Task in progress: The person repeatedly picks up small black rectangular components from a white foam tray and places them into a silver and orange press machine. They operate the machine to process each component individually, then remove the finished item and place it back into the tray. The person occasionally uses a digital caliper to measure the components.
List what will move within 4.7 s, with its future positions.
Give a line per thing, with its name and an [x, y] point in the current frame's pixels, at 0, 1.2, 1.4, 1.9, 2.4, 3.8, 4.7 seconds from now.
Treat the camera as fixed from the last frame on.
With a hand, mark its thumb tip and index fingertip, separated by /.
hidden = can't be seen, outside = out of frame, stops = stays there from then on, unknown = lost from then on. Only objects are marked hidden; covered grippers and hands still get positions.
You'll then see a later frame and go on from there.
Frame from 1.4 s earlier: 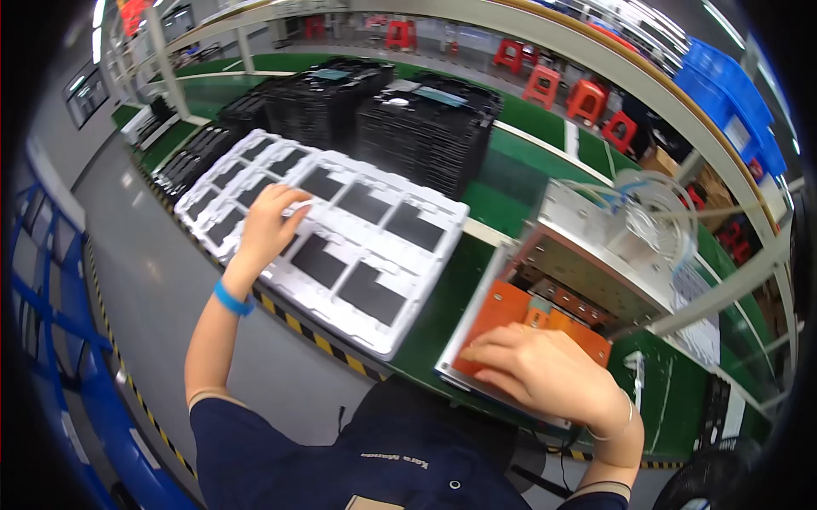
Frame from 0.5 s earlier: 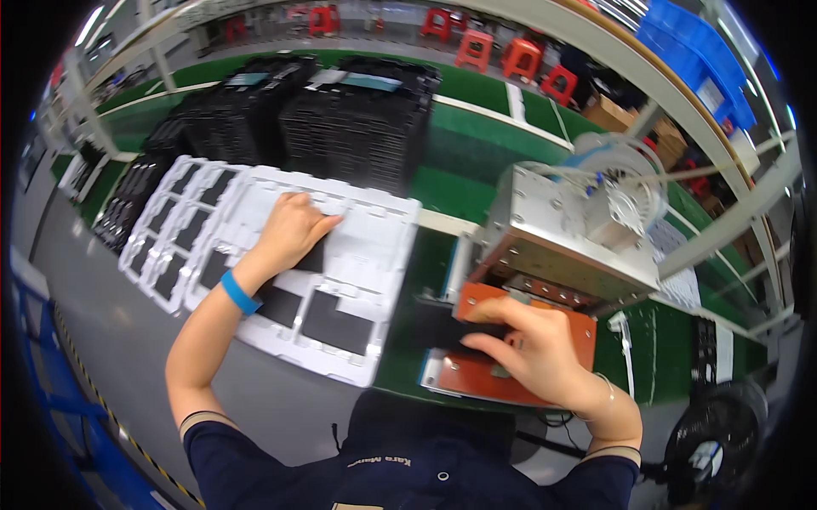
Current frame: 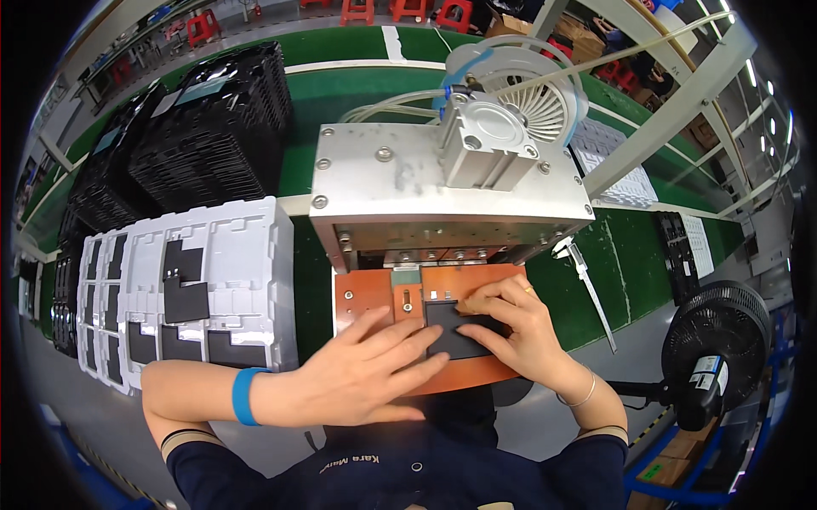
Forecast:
black L-shaped component: [457, 331] [456, 329] [450, 306] [450, 304] [452, 315] [442, 320] [156, 262]
left hand: [414, 413]/[428, 359] [419, 430]/[440, 359] [415, 421]/[436, 346] [420, 408]/[435, 341] [420, 409]/[432, 346] [421, 350]/[423, 300] [161, 268]/[148, 239]
right hand: [468, 327]/[464, 306] [466, 370]/[468, 333] [465, 348]/[467, 316] [466, 343]/[467, 311] [467, 343]/[467, 311] [458, 344]/[473, 310] [202, 309]/[192, 288]

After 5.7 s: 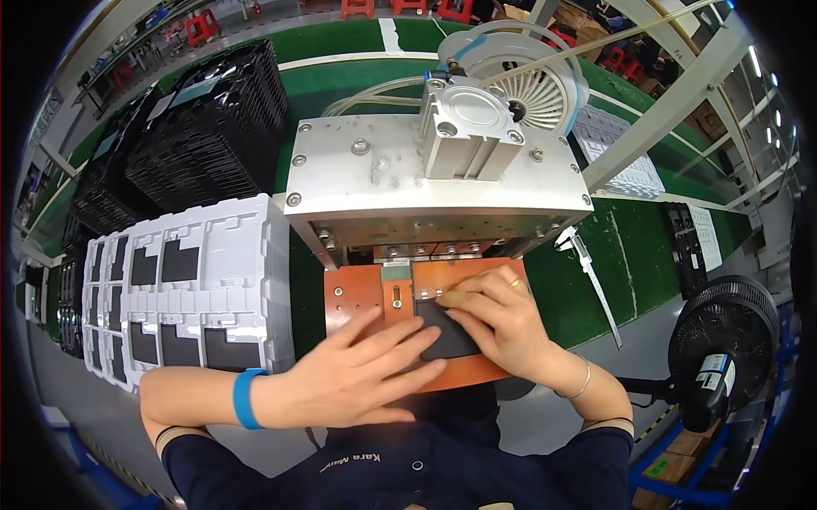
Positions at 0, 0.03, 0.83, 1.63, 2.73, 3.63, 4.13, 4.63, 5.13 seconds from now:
digital caliper: [588, 270] [588, 270] [588, 270] [588, 270] [588, 270] [588, 270] [588, 270] [583, 256] [523, 318]
black L-shaped component: [444, 331] [444, 330] [436, 328] [438, 301] [446, 313] [457, 302] [403, 373] [377, 307] [381, 319]
left hand: [408, 414]/[430, 362] [411, 416]/[433, 363] [413, 422]/[435, 366] [413, 406]/[428, 337] [416, 399]/[430, 335] [411, 382]/[431, 322] [399, 389]/[404, 395] [401, 330]/[405, 310] [401, 341]/[406, 335]
right hand: [457, 316]/[446, 298] [456, 318]/[443, 298] [452, 323]/[439, 295] [458, 339]/[459, 307] [461, 341]/[460, 310] [471, 329]/[475, 303] [482, 349]/[481, 335] [587, 278]/[595, 266] [532, 335]/[555, 297]

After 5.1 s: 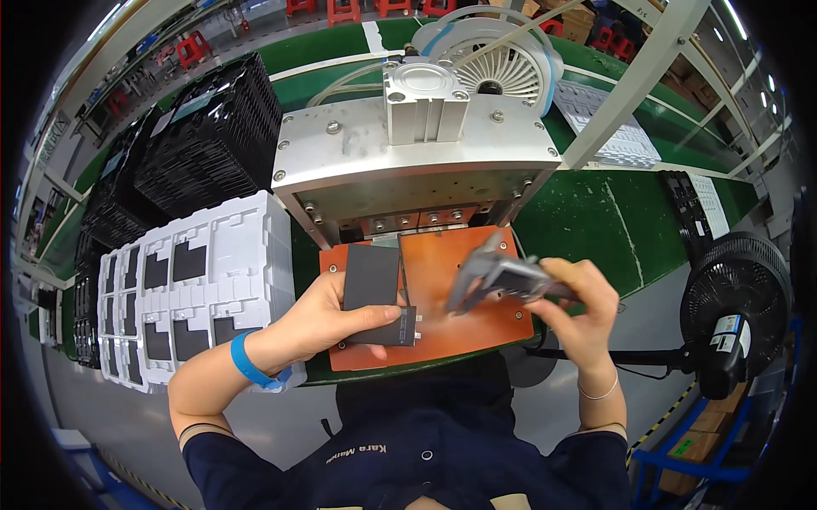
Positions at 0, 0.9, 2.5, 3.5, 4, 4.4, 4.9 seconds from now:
digital caliper: [511, 278] [490, 284] [590, 234] [569, 247] stops
black L-shaped component: [377, 293] [376, 295] [243, 234] [259, 247] [234, 252] stops
black L-shaped component: [189, 261] [189, 261] [189, 261] [189, 261] [200, 261] [208, 261] [148, 265]
left hand: [395, 311]/[401, 308] [394, 314]/[401, 306] [217, 258]/[225, 232] [258, 254]/[264, 220] [191, 252]/[191, 242] [214, 230]/[205, 237] [125, 230]/[133, 248]
right hand: [528, 302]/[546, 259] [493, 306]/[505, 264] [584, 238]/[596, 224] unknown

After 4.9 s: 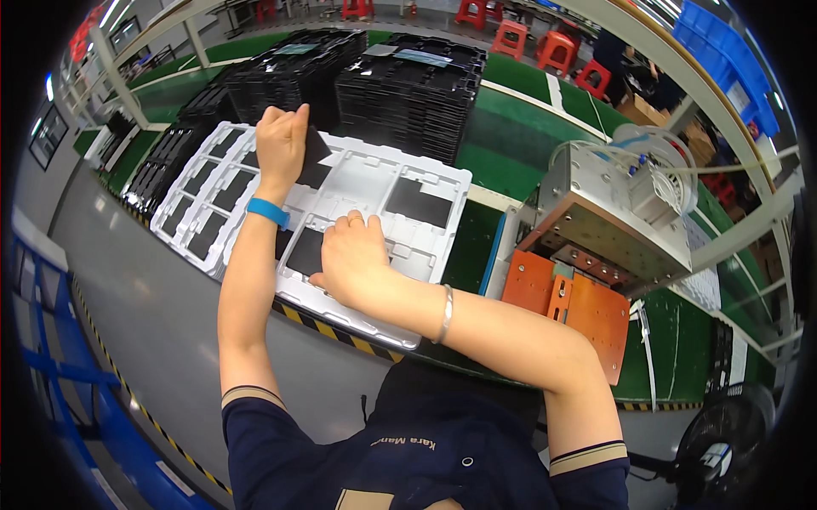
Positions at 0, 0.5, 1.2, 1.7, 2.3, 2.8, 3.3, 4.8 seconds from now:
black L-shaped component: [313, 156] [321, 164] [435, 230] stops
black L-shaped component: [308, 252] [435, 272] [583, 332] [577, 330] [580, 323] [579, 306] [579, 319] [511, 301]
left hand: [310, 109]/[301, 131] [328, 125]/[317, 138] [520, 397]/[555, 352] [517, 410]/[553, 359] [520, 408]/[561, 348] [532, 390]/[558, 335] [532, 388]/[557, 339] [504, 290]/[480, 288]
right hand: [316, 281]/[341, 249] [459, 294]/[471, 269] [571, 333]/[577, 317] [572, 335]/[574, 307] [571, 363]/[581, 337] [576, 346]/[586, 324] [574, 351]/[586, 331] [570, 382]/[583, 372]

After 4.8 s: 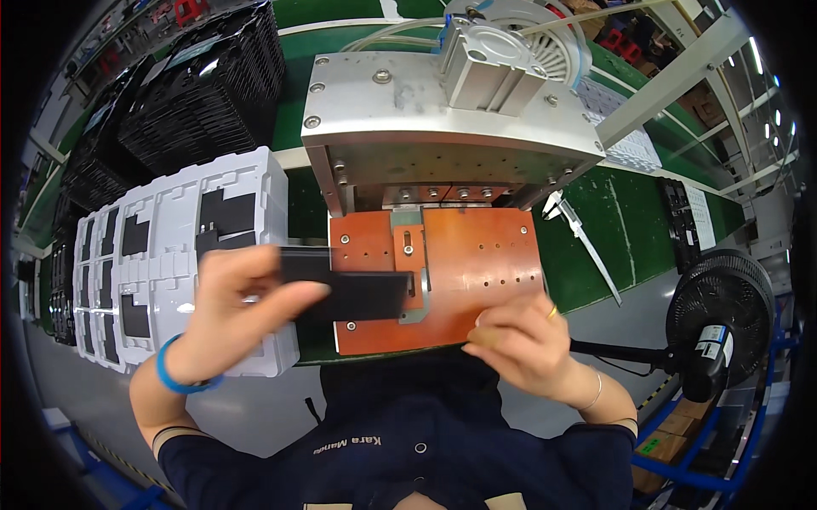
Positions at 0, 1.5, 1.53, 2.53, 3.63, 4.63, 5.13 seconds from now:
black L-shaped component: [227, 244] [518, 271] [514, 270] [466, 269] [444, 272] [450, 259] [449, 261]
black L-shaped component: [342, 286] [172, 223] stops
left hand: [310, 288]/[287, 296] [353, 412]/[383, 403] [362, 400]/[389, 389] [387, 368]/[396, 363] [424, 359]/[442, 299] [419, 360]/[436, 291] [423, 355]/[433, 293]
right hand: [470, 344]/[478, 333] [523, 279]/[533, 257] [516, 276]/[525, 254] [487, 317]/[496, 278] [452, 258]/[440, 236] [468, 292]/[470, 258] [469, 295]/[470, 261]

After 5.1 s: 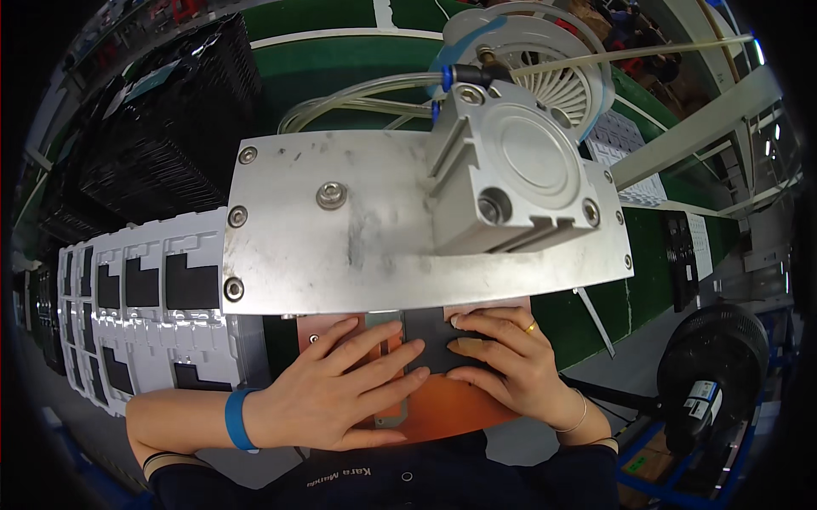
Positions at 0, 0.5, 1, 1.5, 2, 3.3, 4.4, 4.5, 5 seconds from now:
black L-shaped component: [434, 340] [439, 362] [441, 367] [440, 364] [440, 339] [155, 378] stops
black L-shaped component: [200, 379] [200, 379] [200, 379] [200, 379] [200, 379] [202, 382] [442, 380] stops
black L-shaped component: [117, 370] [117, 370] [117, 370] [117, 370] [117, 370] [131, 373] [167, 326] stops
left hand: [403, 439]/[416, 377] [398, 442]/[415, 385] [395, 443]/[412, 388] [396, 438]/[412, 387] [398, 423]/[422, 375] [124, 341]/[122, 345] [369, 426]/[378, 393] [405, 457]/[437, 408] [404, 466]/[425, 406]
right hand: [453, 377]/[456, 346] [452, 378]/[459, 352] [451, 378]/[460, 351] [452, 378]/[460, 353] [460, 372]/[467, 348] [227, 393]/[223, 359] [452, 355]/[440, 342] [451, 359]/[433, 339] [447, 359]/[422, 336]

